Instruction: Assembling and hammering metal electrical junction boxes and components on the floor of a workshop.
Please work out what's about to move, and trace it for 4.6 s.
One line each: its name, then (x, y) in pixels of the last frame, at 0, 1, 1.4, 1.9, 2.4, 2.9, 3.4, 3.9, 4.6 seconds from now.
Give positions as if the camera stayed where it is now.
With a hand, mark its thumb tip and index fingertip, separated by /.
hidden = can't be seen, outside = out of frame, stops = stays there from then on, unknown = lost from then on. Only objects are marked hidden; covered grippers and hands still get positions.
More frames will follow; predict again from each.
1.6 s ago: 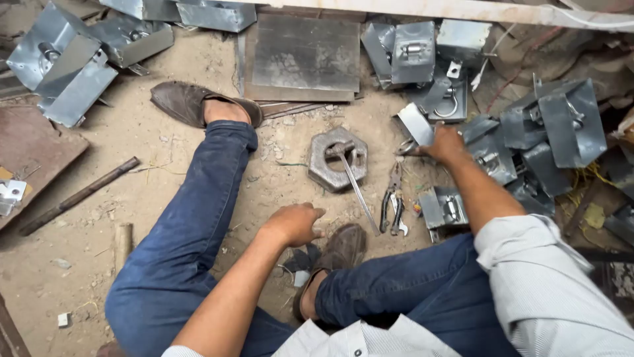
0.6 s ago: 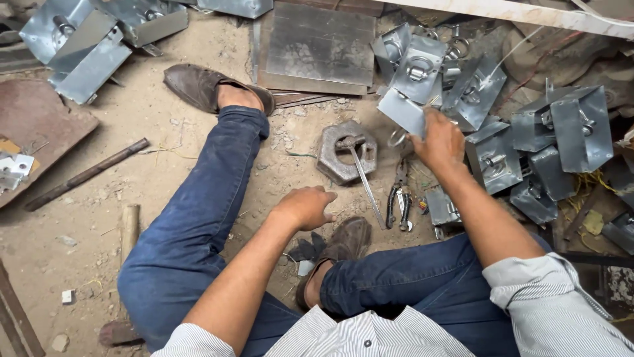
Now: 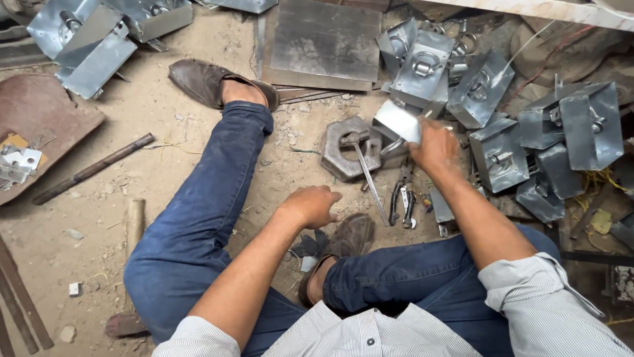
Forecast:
galvanized junction box with ring hook: (398, 127) (362, 143) (357, 143) (365, 167) (357, 161) (347, 149) (341, 143) (331, 138) (362, 136)
ball-peen hammer with metal handle: (368, 174) hidden hidden hidden hidden hidden (375, 195) (404, 144) (430, 142)
left hand: (338, 221)/(338, 199) (354, 170)/(337, 154) (344, 170)/(337, 153) (348, 180)/(338, 159) (340, 173)/(328, 159) (330, 161)/(330, 157) (324, 159)/(326, 152) (319, 158)/(317, 149) (357, 149)/(348, 147)
right hand: (408, 146)/(422, 120) (385, 149)/(379, 147) (380, 151)/(383, 138) (375, 153)/(387, 146) (378, 149)/(385, 147) (352, 179)/(354, 170) (368, 176)/(382, 166) (405, 170)/(396, 171) (425, 161)/(413, 166)

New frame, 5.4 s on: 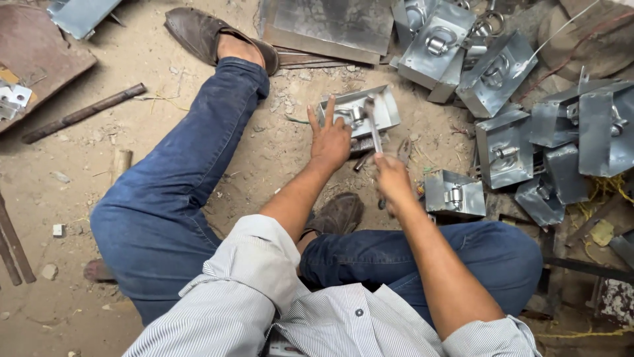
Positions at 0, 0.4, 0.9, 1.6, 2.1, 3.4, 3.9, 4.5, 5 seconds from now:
ball-peen hammer with metal handle: (376, 142) (379, 137) (384, 138) (379, 134) (377, 138) (404, 138) (410, 137) stops
left hand: (345, 137)/(347, 132) (347, 136)/(349, 131) (355, 127)/(344, 125) (352, 130)/(343, 124) (352, 130)/(343, 123) (323, 144)/(335, 123) (361, 108)/(372, 83) (365, 146)/(372, 118) (353, 129)/(365, 118)
right hand: (383, 150)/(370, 160) (384, 149)/(372, 160) (384, 152)/(373, 163) (380, 151)/(372, 169) (379, 153)/(375, 172) (401, 137)/(393, 150) (406, 135)/(398, 148) (408, 134)/(400, 148) (411, 133)/(401, 147)

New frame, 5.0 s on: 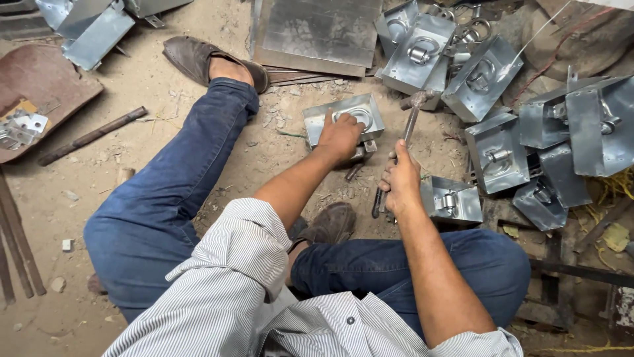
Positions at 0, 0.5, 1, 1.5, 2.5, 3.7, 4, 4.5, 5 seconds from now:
galvanized junction box with ring hook: (344, 120) (345, 127) (357, 122) (342, 124) (343, 135) (348, 133) (344, 131) (347, 119) (353, 128)
ball-peen hammer with metal handle: (404, 144) (404, 143) (405, 141) (399, 141) (376, 159) (383, 155) (381, 143) (417, 139) (414, 142)
left hand: (349, 140)/(361, 128) (327, 110)/(297, 93) (320, 121)/(310, 105) (308, 129)/(297, 110) (310, 147)/(302, 122) (315, 143)/(310, 119) (318, 144)/(312, 129) (329, 140)/(332, 141) (340, 147)/(343, 153)
right hand: (402, 141)/(393, 155) (401, 141)/(392, 155) (402, 139)/(393, 155) (401, 141)/(388, 158) (376, 171)/(376, 192) (384, 165)/(380, 193) (384, 153)/(380, 180) (422, 142)/(403, 169) (419, 143)/(404, 168)

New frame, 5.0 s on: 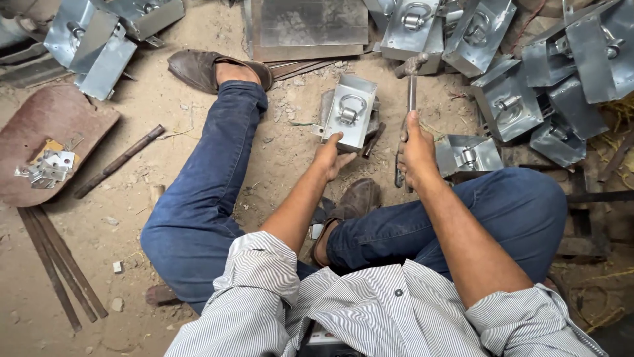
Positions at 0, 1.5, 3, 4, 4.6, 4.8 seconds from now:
galvanized junction box with ring hook: (350, 112) (357, 110) (353, 113) (351, 109) (341, 96) (341, 81)
ball-peen hammer with metal handle: (410, 111) (382, 141) (396, 138) (386, 139) stops
left hand: (340, 133)/(345, 138) (349, 124)/(351, 106) (351, 126)/(350, 106) (363, 111)/(326, 85) (357, 120)/(340, 96) (357, 113)/(340, 85)
right hand: (416, 111)/(405, 139) (385, 141)/(378, 158) (395, 130)/(389, 148) (389, 129)/(379, 148) (395, 128)/(383, 147) (396, 128)/(385, 148)

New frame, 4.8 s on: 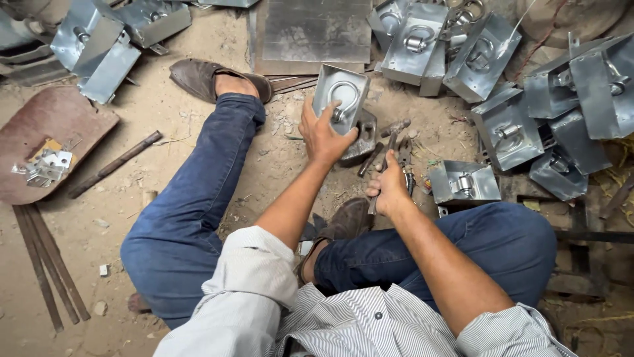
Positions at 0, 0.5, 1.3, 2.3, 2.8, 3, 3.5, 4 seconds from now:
galvanized junction box with ring hook: (340, 99) (344, 112) (344, 118) (345, 127) (343, 125) (343, 125) (343, 125) (349, 108)
ball-peen hammer with metal handle: (386, 159) (383, 158) (388, 156) (373, 177) (395, 165) (393, 161) (385, 156) (411, 152)
left hand: (354, 132)/(339, 103) (355, 146)/(342, 108) (355, 149)/(328, 118) (354, 162)/(334, 130) (350, 160)/(331, 129) (350, 161)/(331, 130) (351, 160)/(332, 129) (351, 145)/(343, 113)
right hand: (393, 149)/(381, 168) (389, 149)/(377, 168) (397, 149)/(380, 169) (382, 194)/(379, 208) (400, 179)/(392, 200) (396, 175)/(389, 196) (390, 169)/(382, 191) (411, 161)/(400, 181)

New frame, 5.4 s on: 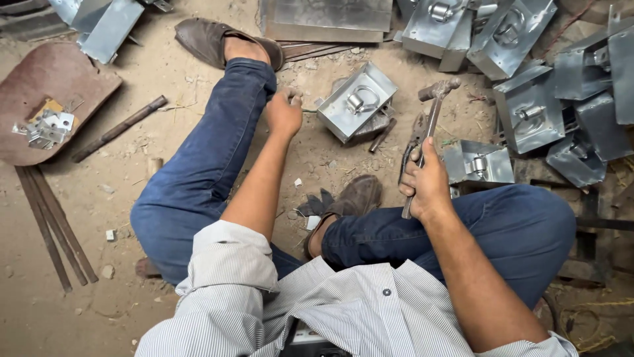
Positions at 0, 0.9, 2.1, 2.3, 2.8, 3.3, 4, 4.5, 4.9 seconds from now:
galvanized junction box with ring hook: (357, 101) (357, 101) outside outside outside outside outside outside hidden
ball-peen hammer with metal handle: (426, 139) (427, 144) (440, 139) (438, 144) (392, 150) (389, 165) (391, 173) stops
galvanized junction box with ring hook: (436, 17) (436, 17) (436, 17) (436, 17) (436, 17) (436, 17) outside (412, 22) (350, 93)
left hand: (300, 97)/(298, 95) (297, 101)/(294, 101) (247, 25)/(256, 30) outside/(138, 0) (243, 60)/(238, 47) (337, 155)/(333, 141) (341, 158)/(339, 147) (334, 153)/(334, 139) (327, 140)/(327, 133)
right hand: (432, 137)/(416, 158) (434, 142)/(416, 162) (444, 137)/(426, 156) (441, 144)/(424, 162) (391, 154)/(386, 166) (373, 174)/(388, 180) (412, 59)/(427, 16) (407, 80)/(406, 82) (362, 141)/(353, 135)

